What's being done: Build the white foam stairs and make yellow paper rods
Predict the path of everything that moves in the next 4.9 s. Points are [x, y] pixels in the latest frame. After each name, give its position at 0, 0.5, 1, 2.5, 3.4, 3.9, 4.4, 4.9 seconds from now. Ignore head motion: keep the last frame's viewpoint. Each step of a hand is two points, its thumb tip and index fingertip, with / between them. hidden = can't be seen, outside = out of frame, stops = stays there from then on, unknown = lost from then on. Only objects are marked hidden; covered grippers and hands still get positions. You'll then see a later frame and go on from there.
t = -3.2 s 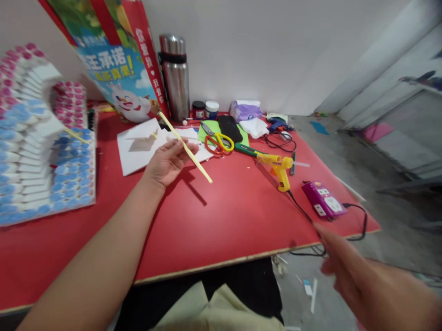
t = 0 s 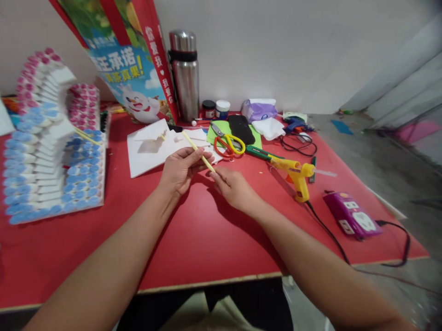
yellow paper rod: [209, 165] [209, 166] [207, 166] [214, 169] [213, 171] stops
left hand: [206, 148]/[202, 151] [206, 148]/[203, 150] [205, 150]/[201, 151] [216, 156]/[210, 157] [202, 146]/[199, 151] [199, 150]/[202, 152] [199, 145]/[199, 149] [200, 146]/[199, 149]
right hand: [210, 173]/[209, 182] [210, 172]/[205, 181] [210, 172]/[203, 181] [211, 174]/[209, 180] [212, 176]/[215, 187] [215, 177]/[216, 189] [213, 175]/[209, 182] [212, 175]/[214, 187]

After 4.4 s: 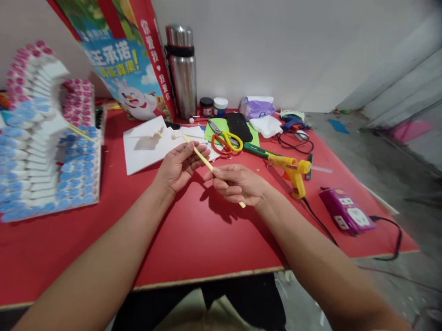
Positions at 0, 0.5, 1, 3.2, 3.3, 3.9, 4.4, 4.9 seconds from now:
yellow paper rod: [213, 171] [212, 170] [215, 168] [213, 163] [214, 166] [215, 168] [216, 171] [221, 176]
left hand: [196, 142]/[196, 145] [198, 142]/[197, 146] [210, 152]/[208, 154] [203, 145]/[204, 148] [205, 147]/[206, 149] [217, 155]/[212, 160] [199, 146]/[198, 152] [202, 150]/[205, 148]

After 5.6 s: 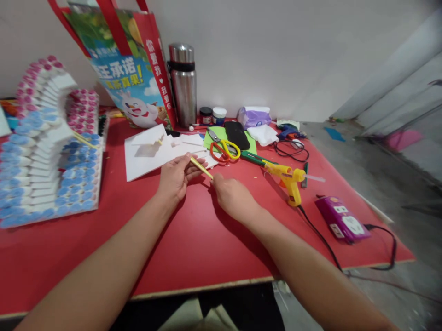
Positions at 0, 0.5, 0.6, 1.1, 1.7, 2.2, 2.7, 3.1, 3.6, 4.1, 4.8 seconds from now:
left hand: [194, 152]/[197, 157] [192, 151]/[194, 152] [193, 150]/[194, 150] [194, 151]/[194, 151] [193, 149]/[193, 149] [201, 155]/[202, 155] [205, 157]/[203, 155] [202, 155]/[200, 157] [202, 155]/[200, 156] [203, 155]/[200, 157] [205, 161]/[204, 158]
right hand: [214, 187]/[214, 186] [211, 178]/[202, 190] [211, 178]/[202, 191] [211, 181]/[209, 186] [210, 175]/[204, 185] [212, 175]/[206, 185] [215, 176]/[205, 182] [212, 178]/[210, 186] [209, 175]/[202, 182] [211, 178]/[211, 188] [211, 176]/[201, 187]

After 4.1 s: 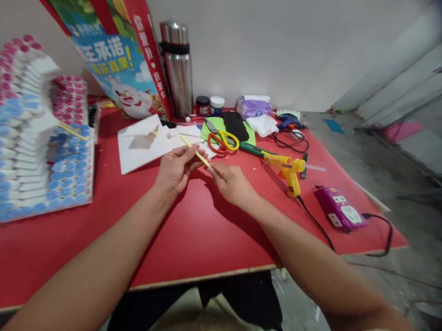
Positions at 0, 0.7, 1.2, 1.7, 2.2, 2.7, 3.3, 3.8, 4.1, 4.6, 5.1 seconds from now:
yellow paper rod: [209, 165] [209, 171] [207, 169] [207, 165] [204, 161] [204, 161] [202, 159] [205, 161] [206, 161] [213, 176] [221, 205]
left hand: [200, 145]/[198, 147] [202, 151]/[201, 148] [199, 151]/[198, 148] [198, 149]/[198, 148] [198, 143]/[196, 146] [198, 145]/[196, 147] [199, 145]/[198, 145] [201, 147]/[200, 148] [200, 146]/[200, 145] [216, 159]/[211, 158] [230, 183]/[226, 182]
right hand: [209, 169]/[209, 179] [209, 167]/[199, 178] [205, 176]/[202, 179] [209, 169]/[205, 177] [210, 167]/[206, 177] [210, 169]/[209, 178] [211, 165]/[208, 176] [208, 168]/[208, 179] [209, 165]/[208, 175] [203, 173]/[209, 185] [215, 163]/[221, 167]

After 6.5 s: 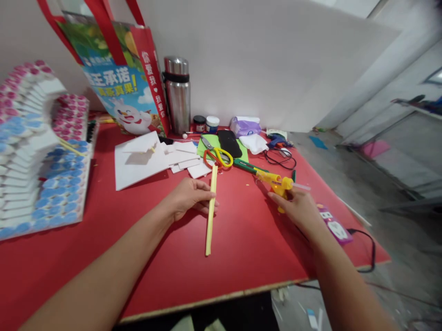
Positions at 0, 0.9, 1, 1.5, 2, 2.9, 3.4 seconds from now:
yellow hot glue gun: [278, 186] [251, 178] [251, 178] [246, 180] stops
left hand: [216, 196]/[214, 198] [213, 196]/[213, 183] stops
right hand: [270, 193]/[278, 200] [239, 179]/[237, 193] [239, 179]/[238, 194] [235, 181]/[239, 199] [235, 181]/[239, 201] [234, 184]/[243, 206] [236, 182]/[244, 205]

